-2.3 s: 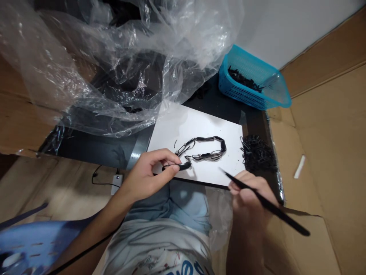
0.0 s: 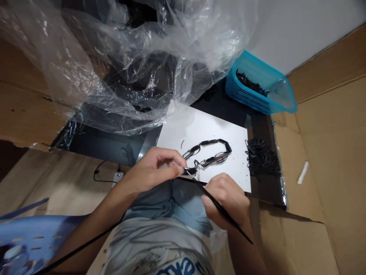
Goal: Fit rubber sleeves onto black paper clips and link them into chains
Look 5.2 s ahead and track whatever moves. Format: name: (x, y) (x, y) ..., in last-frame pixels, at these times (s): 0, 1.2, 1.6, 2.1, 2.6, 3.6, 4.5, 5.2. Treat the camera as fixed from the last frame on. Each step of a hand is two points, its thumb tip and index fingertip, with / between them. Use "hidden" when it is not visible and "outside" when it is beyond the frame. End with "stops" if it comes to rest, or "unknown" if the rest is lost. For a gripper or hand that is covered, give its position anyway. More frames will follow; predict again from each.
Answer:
black tweezers: (219, 206) (224, 210) (229, 205) (229, 202) (225, 210) (268, 196) (246, 185) (215, 192)
left hand: (186, 169)/(185, 174) (187, 169)/(187, 172) (187, 171)/(186, 174) (187, 171)/(187, 173) (187, 171)/(186, 174) (187, 164)/(189, 167) (187, 166)/(188, 167) (176, 167)/(172, 167)
right hand: (205, 193)/(203, 201) (208, 194)/(206, 197) (211, 190)/(209, 198) (212, 191)/(211, 197) (209, 192)/(208, 201) (249, 181)/(251, 188) (231, 174)/(229, 163) (199, 178)/(194, 180)

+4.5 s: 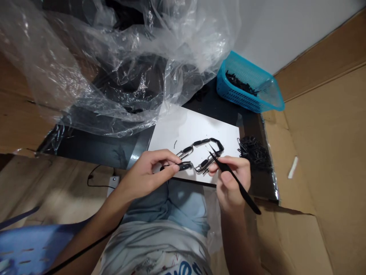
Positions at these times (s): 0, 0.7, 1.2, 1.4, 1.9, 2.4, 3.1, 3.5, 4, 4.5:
black tweezers: (236, 182) (208, 191) (212, 198) (224, 209) (221, 211) (221, 210) (220, 200) (211, 183) (249, 201) (241, 224)
left hand: (179, 166)/(181, 168) (169, 168)/(165, 168) (172, 174)/(172, 173) (176, 175)/(175, 177) (176, 176)/(176, 179) (176, 175)/(177, 178) (176, 177)/(176, 180) (177, 178)/(177, 182) (173, 176)/(174, 180) (172, 176)/(174, 181)
right hand: (222, 172)/(220, 162) (192, 178)/(187, 180) (198, 186)/(192, 188) (204, 193)/(198, 196) (203, 196)/(197, 199) (202, 196)/(197, 199) (200, 190)/(198, 192) (208, 182)/(212, 181) (229, 181)/(232, 183) (218, 203)/(218, 203)

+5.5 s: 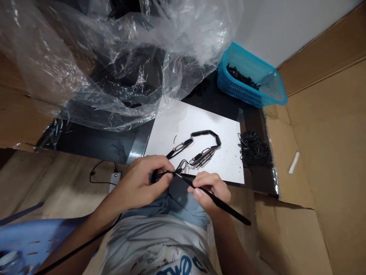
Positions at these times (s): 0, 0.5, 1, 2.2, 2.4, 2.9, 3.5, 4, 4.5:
black tweezers: (213, 198) (214, 182) (242, 197) (206, 169) (206, 171) (218, 170) (219, 183) (214, 174) (229, 170)
black chain of sleeved clips: (192, 151) (191, 152) (192, 152) (184, 153) (183, 151) (199, 150) stops
left hand: (170, 174)/(172, 177) (171, 174)/(171, 182) (168, 172)/(170, 180) (161, 170)/(157, 179) (149, 163)/(150, 165) (191, 162)/(190, 156) (198, 158)/(192, 168) (195, 157)/(187, 169) (194, 163)/(189, 166)
right hand: (194, 189)/(195, 188) (213, 182)/(217, 182) (226, 180)/(225, 178) (198, 161)/(194, 159) (201, 163)/(196, 160) (210, 159)/(208, 155) (208, 166)/(216, 160) (197, 166)/(201, 157) (212, 161)/(211, 155)

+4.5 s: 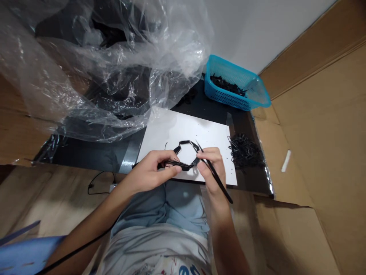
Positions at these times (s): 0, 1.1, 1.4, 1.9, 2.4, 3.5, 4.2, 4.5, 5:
black tweezers: (214, 173) (217, 203) (217, 191) (225, 182) (215, 207) (210, 189) (203, 208) (199, 206) (196, 205)
right hand: (199, 165)/(197, 160) (199, 186)/(190, 187) (201, 182)/(199, 184) (224, 180)/(228, 183) (196, 189)/(196, 188) (204, 184)/(211, 186) (192, 192)/(192, 192) (189, 191)/(188, 192) (185, 192)/(187, 196)

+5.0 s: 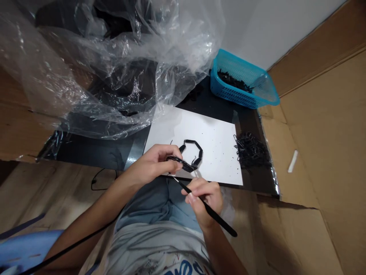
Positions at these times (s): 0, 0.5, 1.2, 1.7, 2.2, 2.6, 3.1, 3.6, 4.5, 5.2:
black tweezers: (204, 205) (211, 207) (205, 209) (215, 209) (220, 208) (222, 197) (204, 179) (242, 193) (220, 205) (220, 197)
right hand: (192, 192)/(195, 196) (198, 191)/(199, 190) (194, 192)/(192, 194) (201, 192)/(203, 192) (202, 189)/(203, 189) (202, 185)/(206, 182) (206, 178)/(210, 177) (231, 189)/(238, 190) (201, 191)/(205, 190) (211, 190)/(219, 194)

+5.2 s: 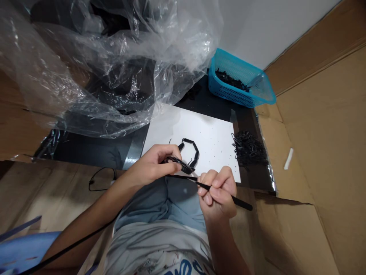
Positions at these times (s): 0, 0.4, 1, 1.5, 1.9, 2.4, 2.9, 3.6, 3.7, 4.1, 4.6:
black tweezers: (218, 193) (226, 190) (238, 205) (212, 204) (206, 204) (204, 215) (216, 194) (223, 157) (218, 153) (222, 143) (222, 143)
black chain of sleeved clips: (185, 157) (185, 156) (186, 155) (186, 155) (185, 155) (185, 156) (184, 155) (185, 155) (184, 155) (181, 151) (178, 148)
left hand: (183, 166)/(177, 168) (184, 165)/(177, 166) (181, 164)/(177, 165) (181, 164)/(177, 166) (180, 162)/(176, 164) (179, 162)/(177, 164) (180, 161)/(176, 163) (181, 161)/(176, 163) (180, 161)/(176, 162) (177, 152)/(174, 157) (163, 147)/(162, 139)
right hand: (210, 187)/(218, 191) (214, 175)/(215, 176) (214, 190)/(218, 186) (196, 193)/(195, 190) (194, 191)/(191, 191) (194, 200)/(191, 203) (206, 179)/(204, 180) (224, 151)/(218, 148) (223, 149)/(215, 146) (189, 162)/(188, 153) (204, 154)/(202, 160)

